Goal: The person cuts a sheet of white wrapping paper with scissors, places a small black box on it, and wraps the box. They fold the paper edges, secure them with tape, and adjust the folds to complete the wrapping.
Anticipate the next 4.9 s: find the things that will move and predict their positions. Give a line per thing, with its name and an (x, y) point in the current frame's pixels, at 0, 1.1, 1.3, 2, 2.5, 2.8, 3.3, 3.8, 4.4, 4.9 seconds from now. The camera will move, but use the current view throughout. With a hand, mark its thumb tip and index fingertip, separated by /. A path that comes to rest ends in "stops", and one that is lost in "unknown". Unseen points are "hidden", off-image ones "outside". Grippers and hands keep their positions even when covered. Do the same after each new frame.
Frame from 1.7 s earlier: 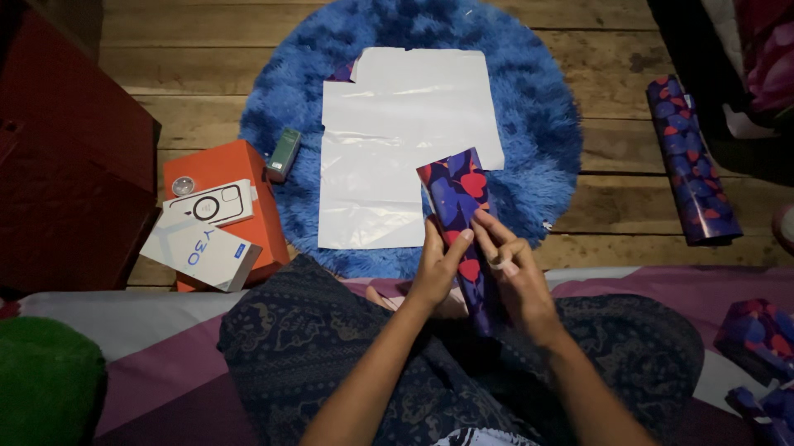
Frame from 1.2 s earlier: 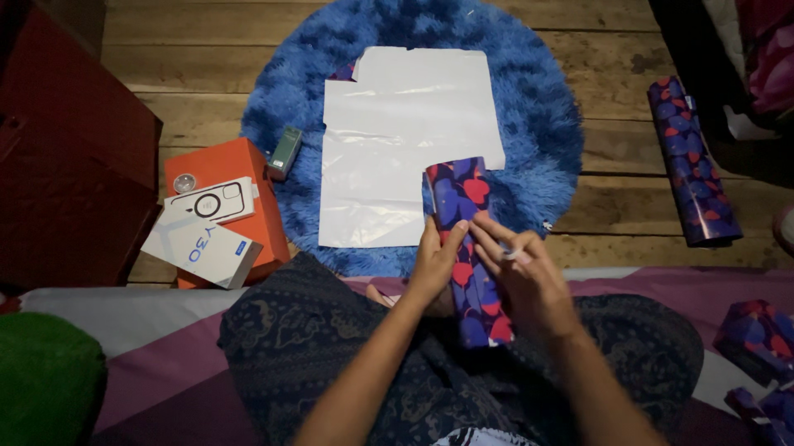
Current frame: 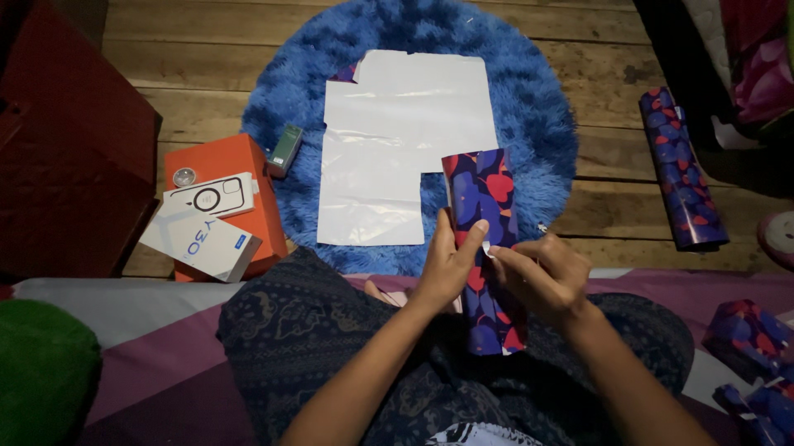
box wrapped in purple heart-patterned paper: (485, 251) (484, 253) (483, 253) (482, 252) (486, 260) (480, 264) (503, 281) (480, 260) (472, 267) (442, 220)
left hand: (484, 224)/(474, 213) (482, 226)/(471, 216) (481, 225)/(471, 215) (479, 224)/(470, 215) (467, 227)/(475, 219) (475, 240)/(471, 223) (501, 294)/(493, 256) (478, 255)/(482, 252) (462, 253)/(470, 249) (447, 230)/(438, 219)
right hand: (497, 254)/(498, 248) (492, 263)/(486, 245) (496, 276)/(486, 248) (499, 297)/(486, 269) (507, 271)/(488, 249) (496, 262)/(515, 216) (498, 294)/(504, 263) (491, 240)/(496, 226) (497, 285)/(485, 250) (507, 281)/(511, 237)

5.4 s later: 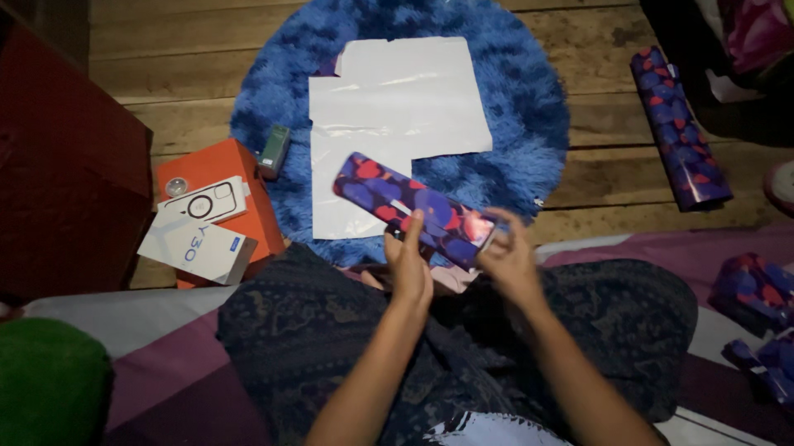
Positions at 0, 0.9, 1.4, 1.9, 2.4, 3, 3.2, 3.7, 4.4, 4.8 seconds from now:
box wrapped in purple heart-patterned paper: (414, 212) (484, 233) (470, 242) (474, 269) (470, 252) (461, 274) (460, 278) (461, 280) (460, 287) (460, 295)
left hand: (418, 216)/(409, 210) (468, 262)/(440, 217) (451, 258)/(443, 226) (459, 251)/(439, 217) (477, 257)/(457, 239) (466, 237)/(425, 200) (457, 227)/(423, 200) (447, 231)/(423, 205) (447, 240)/(443, 233) (446, 249)/(447, 240)
right hand: (479, 249)/(485, 220) (493, 261)/(535, 215) (485, 269)/(493, 230) (490, 248)/(511, 205) (474, 261)/(494, 227) (476, 258)/(498, 220) (474, 262)/(495, 225) (468, 268)/(491, 229) (468, 268)/(496, 222) (472, 267)/(497, 225)

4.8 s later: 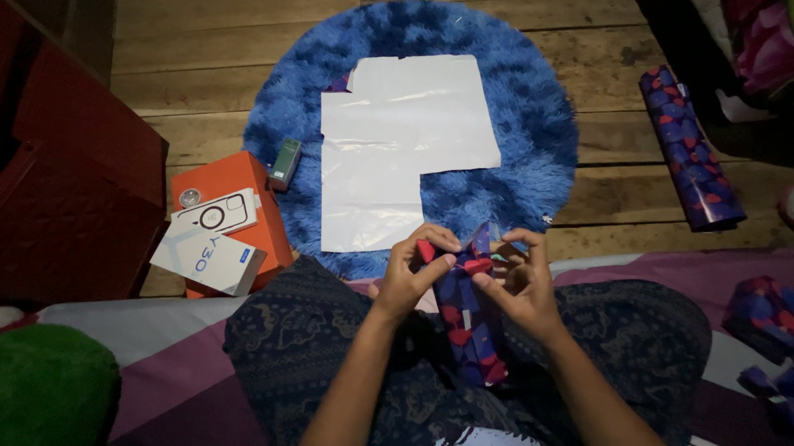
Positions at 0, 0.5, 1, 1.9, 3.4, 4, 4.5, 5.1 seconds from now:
box wrapped in purple heart-patterned paper: (468, 305) (473, 284) (470, 261) (472, 279) (482, 307) (484, 308) (492, 329) (496, 329)
left hand: (453, 259)/(454, 249) (474, 262)/(459, 234) (471, 267)/(455, 242) (473, 276)/(458, 244) (454, 256)/(456, 250) (443, 264)/(456, 255) (467, 276)/(476, 264) (469, 279)/(465, 276)
right hand: (479, 277)/(505, 236) (487, 262)/(518, 225) (481, 271)/(470, 243) (488, 283)/(458, 248) (485, 284)/(487, 257) (487, 280)/(491, 254) (505, 286)/(502, 261) (501, 294)/(497, 269)

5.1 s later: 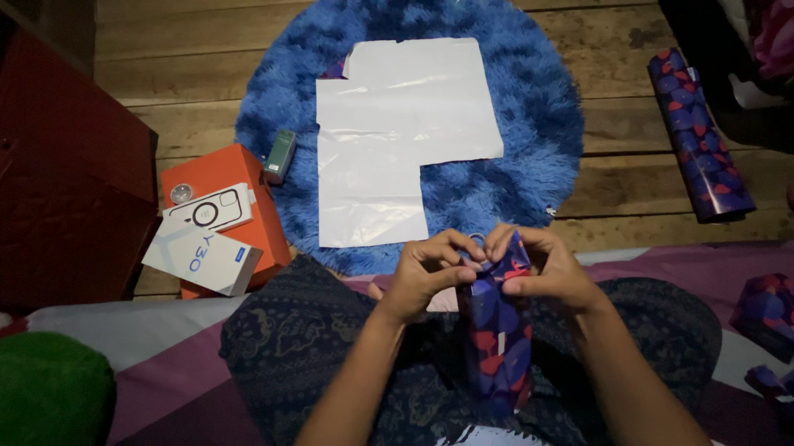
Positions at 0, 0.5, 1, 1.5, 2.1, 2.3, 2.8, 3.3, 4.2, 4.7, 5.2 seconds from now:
box wrapped in purple heart-patterned paper: (498, 328) (488, 321) (490, 331) (478, 332) (471, 321) (465, 287) (479, 277) (473, 264) (486, 265) (480, 265) (488, 274)
left hand: (470, 276)/(466, 273) (484, 296)/(479, 244) (473, 280)/(479, 249) (465, 272)/(482, 246) (464, 262)/(476, 227) (464, 270)/(462, 225) (481, 291)/(477, 239) (481, 283)/(466, 240) (487, 284)/(477, 240) (478, 268)/(459, 222) (479, 266)/(463, 228)
right hand: (503, 292)/(499, 265) (497, 280)/(504, 255) (527, 265)/(515, 263) (518, 265)/(511, 271) (515, 270)/(504, 249) (519, 264)/(515, 255) (506, 243)/(508, 223) (515, 268)/(509, 245) (506, 263)/(504, 246) (526, 257)/(537, 243) (486, 279)/(521, 223)

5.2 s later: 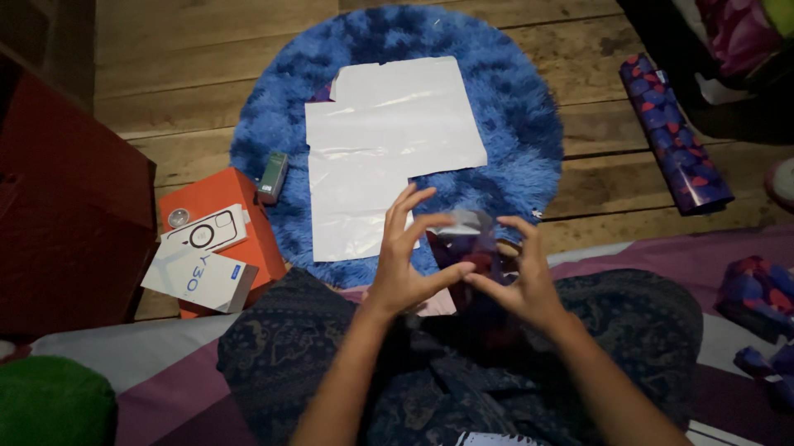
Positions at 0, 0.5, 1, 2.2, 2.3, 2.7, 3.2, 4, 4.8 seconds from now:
box wrapped in purple heart-patterned paper: (473, 273) (479, 287) (488, 292) (483, 298) (482, 298) (482, 300) (476, 271) (470, 286) (460, 267)
left hand: (463, 265)/(445, 230) (462, 258)/(455, 243) (457, 268)/(455, 238) (462, 256)/(458, 245) (459, 254)/(456, 249) (460, 249)/(459, 245) (468, 258)/(452, 237) (444, 255)/(451, 254) (446, 258)/(449, 255)
right hand: (473, 279)/(503, 223) (473, 279)/(477, 242) (497, 272)/(504, 231) (488, 244)/(481, 238) (487, 243)/(482, 237) (485, 240)/(481, 237) (479, 250)/(502, 224) (471, 258)/(479, 223) (484, 273)/(475, 245)

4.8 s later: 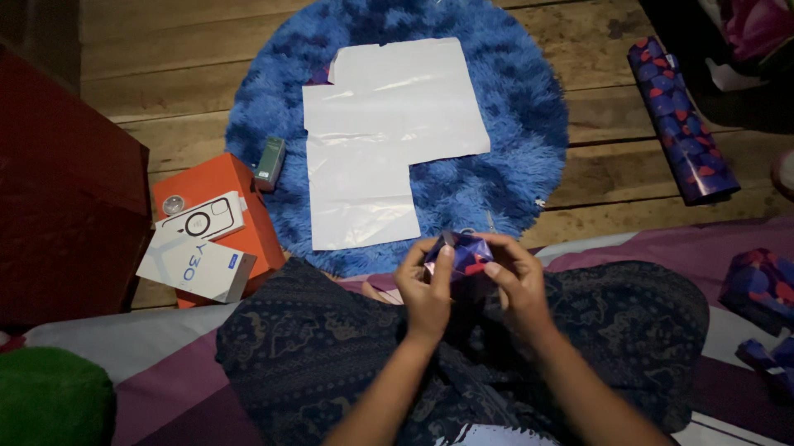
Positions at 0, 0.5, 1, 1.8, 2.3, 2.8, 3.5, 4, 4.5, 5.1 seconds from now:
box wrapped in purple heart-patterned paper: (462, 260) (449, 256) (447, 256) (472, 256) (479, 252) (437, 258) (440, 283) (215, 391) (197, 327) (197, 331)
left hand: (448, 250)/(450, 248) (440, 242)/(444, 241) (434, 243)/(440, 242) (447, 259)/(439, 215) (482, 272)/(462, 235) (472, 273)/(465, 234) (420, 303)/(431, 279) (229, 427)/(230, 416) (243, 396)/(237, 391) (251, 389)/(240, 389)
right hand: (487, 266)/(477, 237) (473, 270)/(475, 246) (469, 264)/(470, 257) (484, 245)/(504, 223) (491, 237)/(506, 220) (474, 251)/(486, 229) (460, 292)/(446, 263) (282, 373)/(253, 382) (278, 373)/(264, 373) (269, 377)/(263, 371)

